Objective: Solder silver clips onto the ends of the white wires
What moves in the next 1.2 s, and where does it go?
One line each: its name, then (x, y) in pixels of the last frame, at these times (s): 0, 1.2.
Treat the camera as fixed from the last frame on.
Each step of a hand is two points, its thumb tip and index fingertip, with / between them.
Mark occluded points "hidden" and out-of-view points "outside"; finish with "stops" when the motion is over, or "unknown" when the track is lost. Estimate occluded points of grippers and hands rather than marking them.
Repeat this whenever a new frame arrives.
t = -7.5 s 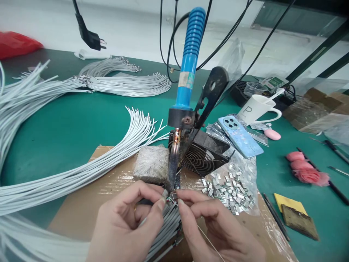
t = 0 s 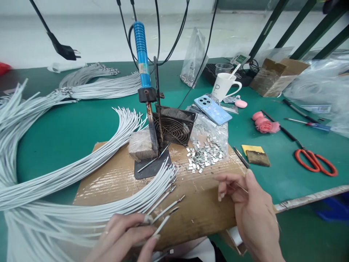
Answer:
right hand: (244, 171)/(216, 177) (228, 176)/(210, 190)

